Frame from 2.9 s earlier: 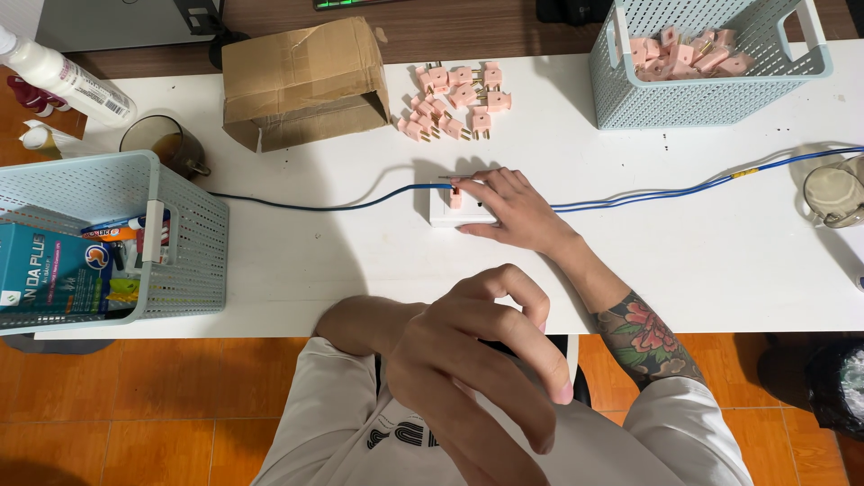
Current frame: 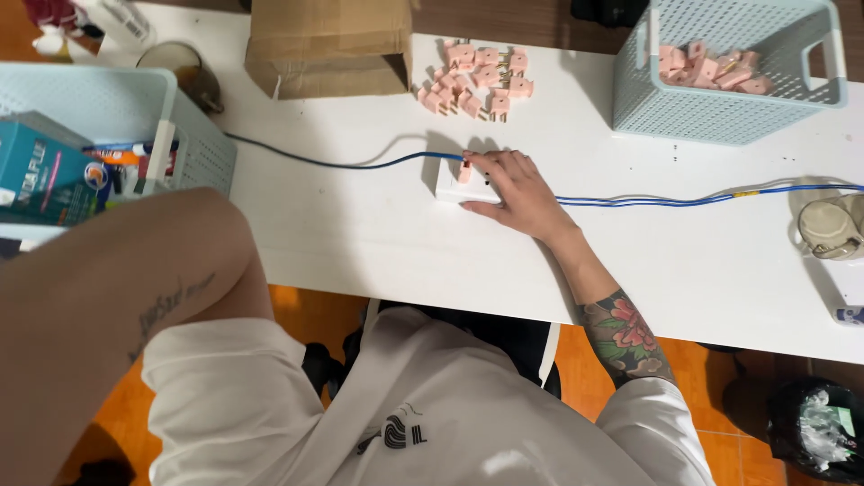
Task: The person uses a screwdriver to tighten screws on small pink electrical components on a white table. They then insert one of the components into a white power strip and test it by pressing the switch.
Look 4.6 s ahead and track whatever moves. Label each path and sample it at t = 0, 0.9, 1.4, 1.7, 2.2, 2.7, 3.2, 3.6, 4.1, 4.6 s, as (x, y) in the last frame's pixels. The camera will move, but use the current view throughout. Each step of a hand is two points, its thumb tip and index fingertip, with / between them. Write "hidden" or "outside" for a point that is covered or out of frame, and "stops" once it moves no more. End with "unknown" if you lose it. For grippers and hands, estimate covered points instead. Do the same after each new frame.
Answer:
right hand: (466, 205)/(467, 154) (465, 198)/(464, 145) (472, 196)/(483, 136) (470, 184)/(475, 143) (473, 187)/(476, 149) stops

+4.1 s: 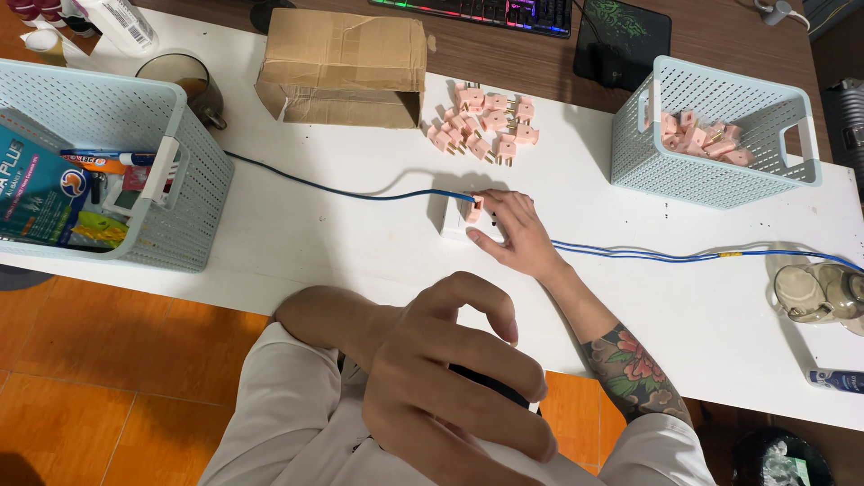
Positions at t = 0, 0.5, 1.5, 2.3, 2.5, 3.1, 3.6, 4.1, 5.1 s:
left hand: (504, 463)/(532, 480) (532, 474)/(534, 483) outside outside outside outside outside outside outside/(519, 476)

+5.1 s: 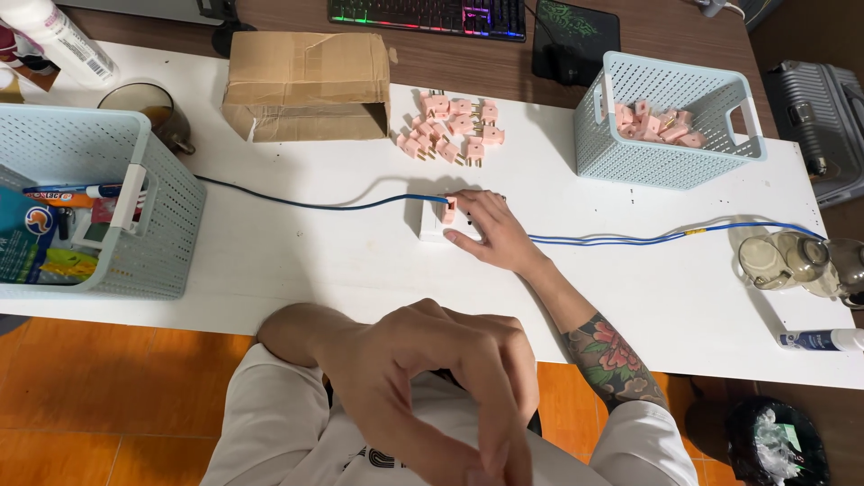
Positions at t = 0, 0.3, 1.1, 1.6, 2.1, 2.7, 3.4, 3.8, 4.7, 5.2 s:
left hand: (496, 478)/(495, 448) outside/(495, 444) outside/(491, 437) outside/(479, 438) (464, 471)/(464, 419) (465, 473)/(449, 437) (468, 468)/(490, 441) (458, 473)/(490, 435) (438, 480)/(505, 419) (450, 479)/(497, 413)

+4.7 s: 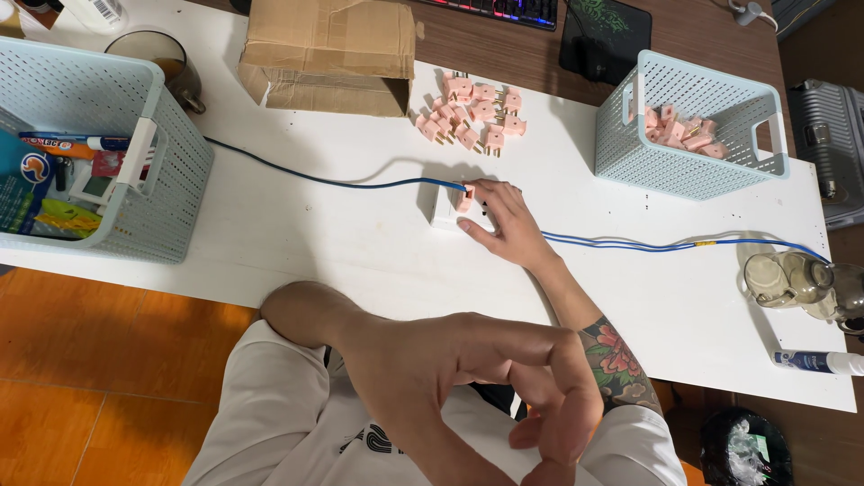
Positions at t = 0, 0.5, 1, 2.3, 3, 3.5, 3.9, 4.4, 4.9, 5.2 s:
left hand: outside/(565, 440) outside/(559, 434) outside/(539, 419) outside/(559, 453) outside/(561, 444) outside/(553, 440) outside/(546, 439) outside/(551, 446) stops

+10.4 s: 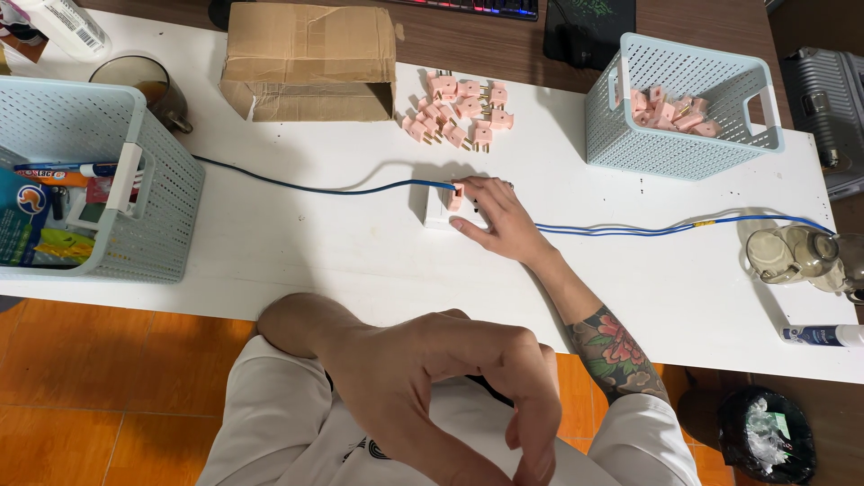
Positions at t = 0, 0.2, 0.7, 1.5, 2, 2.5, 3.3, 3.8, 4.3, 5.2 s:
left hand: outside/(538, 445) outside/(535, 441) (501, 481)/(524, 412) (515, 478)/(544, 432) (505, 482)/(563, 440) (498, 483)/(566, 434) (505, 468)/(552, 447) (486, 454)/(507, 401) (484, 459)/(498, 408) (508, 474)/(532, 418)

